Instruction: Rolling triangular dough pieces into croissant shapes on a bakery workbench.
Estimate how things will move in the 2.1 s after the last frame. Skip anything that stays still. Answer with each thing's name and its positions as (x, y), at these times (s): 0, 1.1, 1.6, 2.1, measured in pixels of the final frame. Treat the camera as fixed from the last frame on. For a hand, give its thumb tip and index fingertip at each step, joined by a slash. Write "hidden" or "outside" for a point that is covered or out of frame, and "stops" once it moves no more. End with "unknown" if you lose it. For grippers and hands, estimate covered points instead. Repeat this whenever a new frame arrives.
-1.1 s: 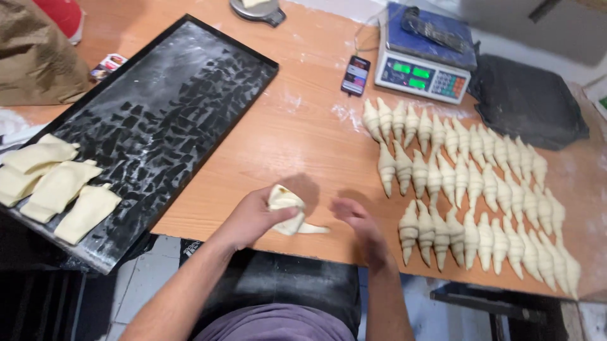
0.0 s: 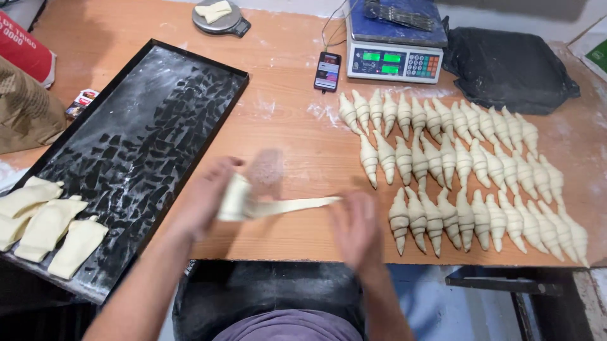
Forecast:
triangular dough piece: (254, 205) (312, 134) (286, 180) (286, 172)
left hand: (230, 166)/(243, 164) (296, 122)/(307, 102) (266, 221)/(274, 209) (280, 232)/(279, 202)
right hand: (332, 207)/(341, 193) (337, 114)/(332, 96) (293, 231)/(290, 224) (273, 245)/(285, 206)

